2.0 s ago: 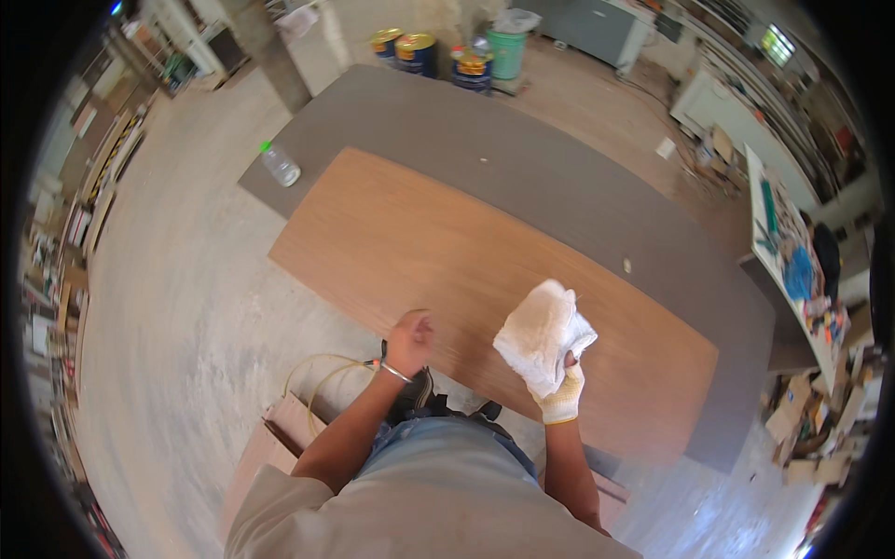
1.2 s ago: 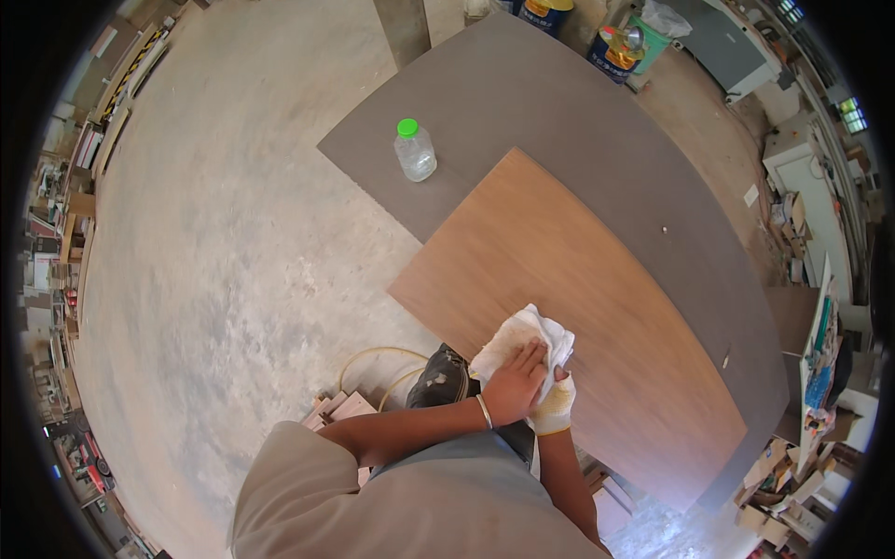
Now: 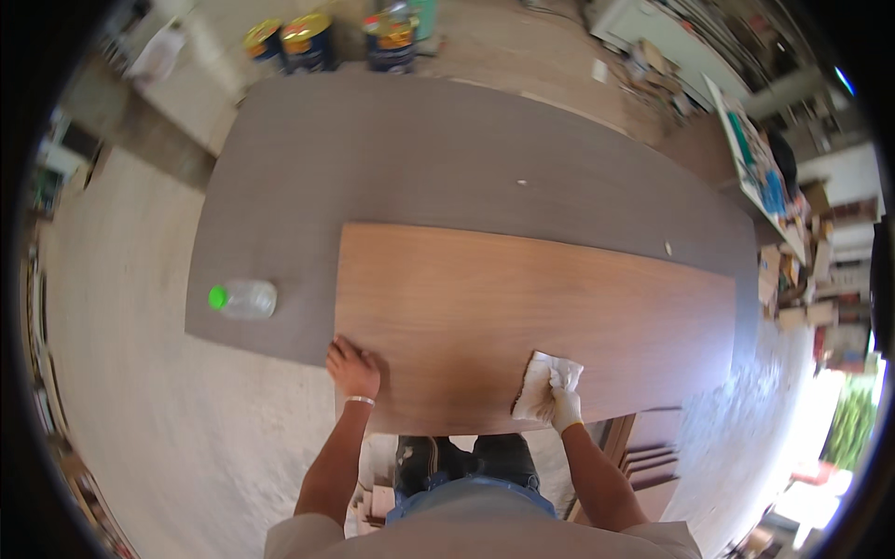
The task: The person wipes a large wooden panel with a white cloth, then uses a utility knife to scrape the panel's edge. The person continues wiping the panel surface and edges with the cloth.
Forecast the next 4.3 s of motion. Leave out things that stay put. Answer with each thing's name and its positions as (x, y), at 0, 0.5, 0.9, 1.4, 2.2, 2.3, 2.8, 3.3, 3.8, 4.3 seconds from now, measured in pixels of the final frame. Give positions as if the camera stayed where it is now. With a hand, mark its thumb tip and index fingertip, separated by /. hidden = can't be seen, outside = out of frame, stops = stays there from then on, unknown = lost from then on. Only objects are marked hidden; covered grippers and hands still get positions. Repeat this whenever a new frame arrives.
white cloth: (545, 386) (569, 362) (576, 362) (581, 357) (476, 368) (475, 369) (472, 367) (472, 363) (477, 359) (477, 357)
small metal utility knife blade: (668, 249) (668, 249) (643, 231) (611, 210) (380, 213) (379, 214) (369, 288) (364, 312) (372, 266) (354, 442)
left hand: (360, 353)/(333, 335) (495, 283)/(502, 260) (655, 247)/(651, 243) (590, 218)/(588, 215) (380, 207)/(371, 215) (379, 209)/(371, 216) (367, 282)/(361, 284) (363, 314)/(362, 315) (369, 268)/(366, 272) (357, 447)/(348, 447)
right hand: (552, 386)/(548, 382) (580, 365)/(576, 357) (580, 364)/(574, 362) (590, 360)/(584, 351) (487, 362)/(479, 345) (488, 364)/(480, 346) (485, 360)/(478, 341) (479, 353)/(475, 343) (483, 349)/(474, 339) (486, 346)/(475, 337)

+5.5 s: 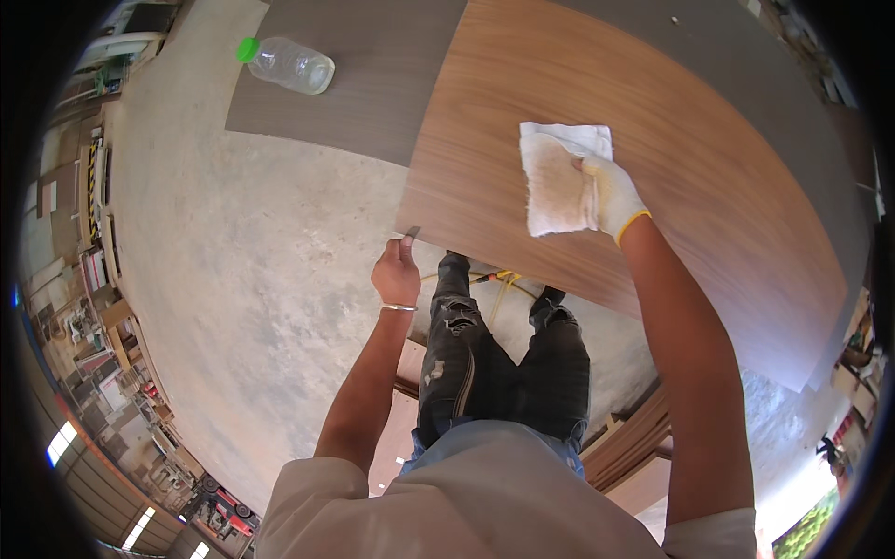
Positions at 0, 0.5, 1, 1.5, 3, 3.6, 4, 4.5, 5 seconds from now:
white cloth: (564, 176) (719, 270) (753, 311) (757, 306) (785, 324) (773, 278) (772, 277) (777, 282) (790, 304)
small metal utility knife blade: (410, 235) (544, 275) (439, 238) (609, 299) (761, 394) (788, 371) (783, 368) (725, 341) (668, 361)
left hand: (407, 237)/(403, 251) (542, 279)/(533, 284) (443, 242)/(441, 255) (605, 302)/(598, 304) (751, 394)/(752, 386) (743, 297)/(757, 276) (742, 297)/(758, 277) (751, 300)/(764, 283) (754, 330)/(774, 320)
right hand: (581, 161)/(566, 160) (732, 267)/(722, 252) (769, 309)/(757, 299) (765, 297)/(755, 289) (757, 408)/(754, 404) (786, 381)/(784, 378) (781, 375)/(780, 373) (721, 349)/(720, 352) (668, 369)/(666, 363)

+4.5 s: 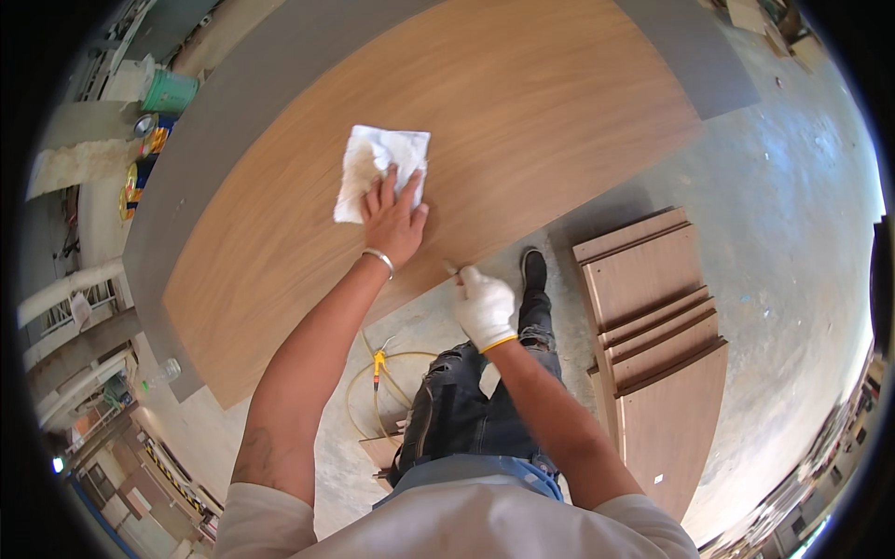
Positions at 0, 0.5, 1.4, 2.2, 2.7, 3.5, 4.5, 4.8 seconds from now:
small metal utility knife blade: (453, 270) (438, 342) outside outside (644, 18) (676, 51) (718, 137) (657, 33)
left hand: (422, 206)/(416, 172) (437, 231)/(444, 189) (557, 114)/(530, 78) (563, 121)/(535, 83) (559, 115)/(534, 75) (551, 107)/(531, 68) (561, 117)/(533, 78) (570, 122)/(540, 85)
right hand: (458, 282)/(465, 283) (446, 346)/(445, 341) (639, 25)/(636, 27) (629, 38)/(630, 40) (634, 47)/(636, 48) (658, 82)/(658, 80) (722, 189)/(719, 184) (663, 102)/(659, 91)

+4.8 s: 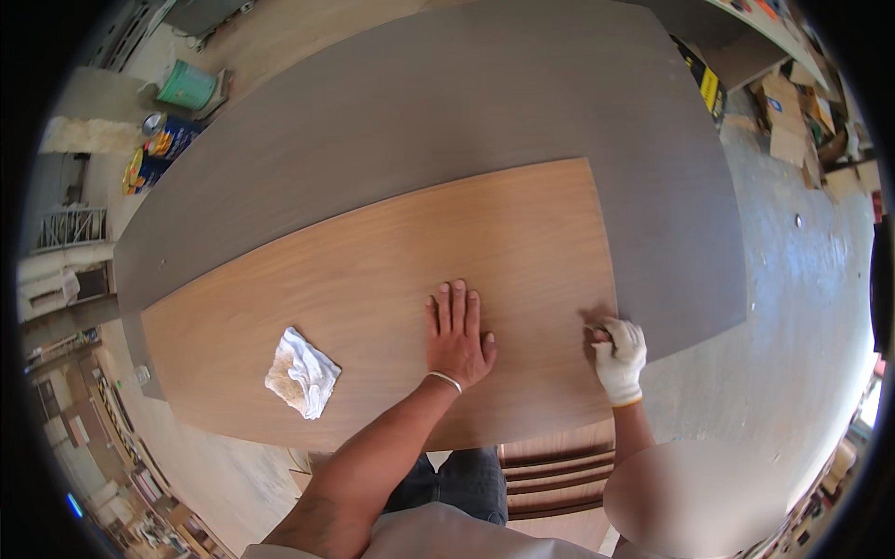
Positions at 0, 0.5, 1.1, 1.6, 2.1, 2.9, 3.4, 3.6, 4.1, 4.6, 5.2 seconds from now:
white cloth: (302, 373) (302, 373) (302, 373) (302, 373) (302, 373) (280, 363) (179, 398) (117, 402) (115, 451) (178, 469) (175, 463)
small metal utility knife blade: (593, 328) (456, 190) (497, 177) (340, 208) (244, 233) stops
clear plastic bottle with green cap: (143, 375) (143, 375) (143, 375) (143, 375) (143, 375) (143, 375) (146, 364) (143, 369) (139, 421) (150, 456) (134, 461)
left hand: (488, 337)/(470, 292) (506, 338)/(489, 298) (364, 245)/(353, 211) (312, 253)/(302, 227) (278, 417)/(262, 401) (177, 382)/(172, 385) (155, 354)/(152, 355) (155, 359)/(152, 358) (158, 405)/(149, 392) (167, 432)/(159, 422) (154, 432)/(154, 428)
right hand: (601, 335)/(602, 324) (483, 204)/(489, 193) (534, 192)/(552, 164) (383, 208)/(391, 201) (314, 282)/(313, 251) (318, 365)/(328, 342) (209, 380)/(215, 372) (145, 391)/(152, 365) (148, 437)/(140, 388) (207, 438)/(201, 405) (198, 423)/(193, 398)

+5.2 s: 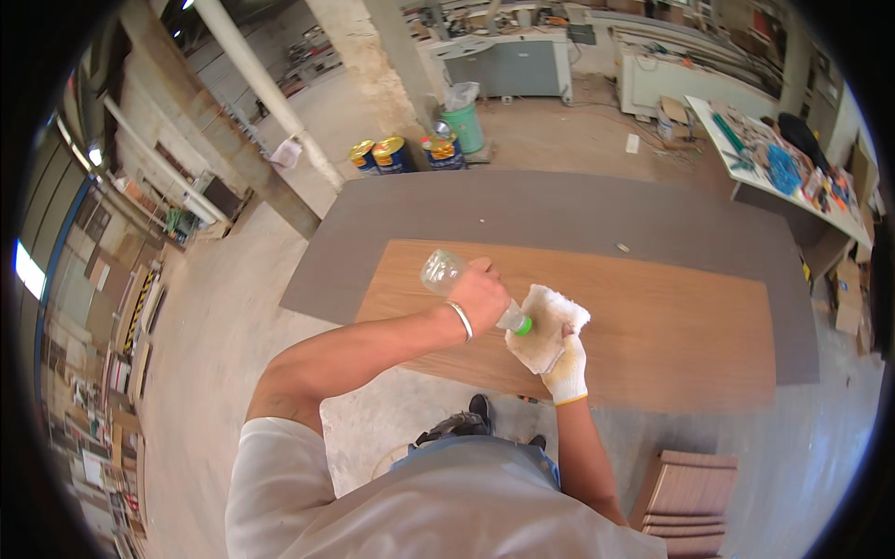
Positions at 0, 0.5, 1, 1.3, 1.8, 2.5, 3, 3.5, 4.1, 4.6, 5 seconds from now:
white cloth: (547, 328) (484, 304) (419, 280) (473, 273) (609, 282) (429, 243) (363, 296) (371, 274) (386, 237) (372, 264) (348, 324)
clear plastic bottle with green cap: (474, 291) (419, 283) (343, 281) (341, 274) (334, 271) stops
left hand: (487, 301)/(486, 299) (440, 294)/(443, 288) (365, 302)/(354, 295) (357, 298)/(344, 295) (464, 353)/(455, 332) (481, 351)/(472, 332) (477, 371)/(473, 366) (487, 345)/(475, 323) (498, 338)/(477, 312) (490, 332)/(476, 314) (493, 335)/(482, 318)
right hand: (568, 323)/(554, 308) (522, 302)/(496, 287) (469, 283)/(452, 283) (504, 289)/(503, 286) (634, 295)/(629, 292) (431, 273)/(429, 253) (363, 315)/(360, 309) (386, 289)/(378, 279) (389, 239)/(385, 239) (381, 271)/(373, 268) (364, 350)/(350, 344)

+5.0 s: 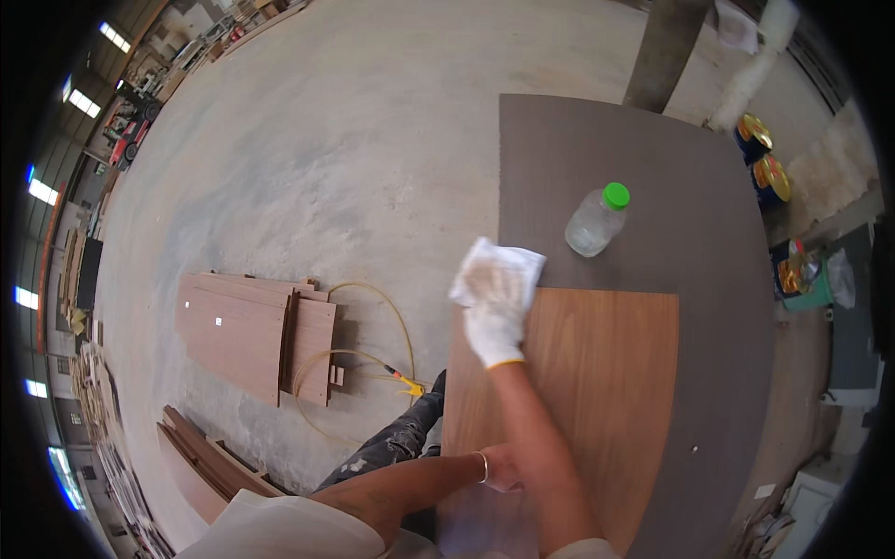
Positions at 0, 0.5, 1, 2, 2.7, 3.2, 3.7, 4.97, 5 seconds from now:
white cloth: (498, 277) (603, 297) (452, 292) (556, 282) (666, 473) (449, 382) (462, 321) outside outside
left hand: (525, 486)/(552, 465) (515, 498)/(547, 477) (517, 484)/(543, 468) (494, 485)/(518, 469) (519, 495)/(553, 473) (545, 486)/(566, 471) (436, 514)/(459, 508) outside outside
right hand: (471, 300)/(475, 271) (570, 313)/(601, 286) (427, 309)/(430, 294) (539, 297)/(552, 274) (641, 473)/(652, 469) (432, 419)/(427, 394) (439, 345)/(445, 325) outside outside

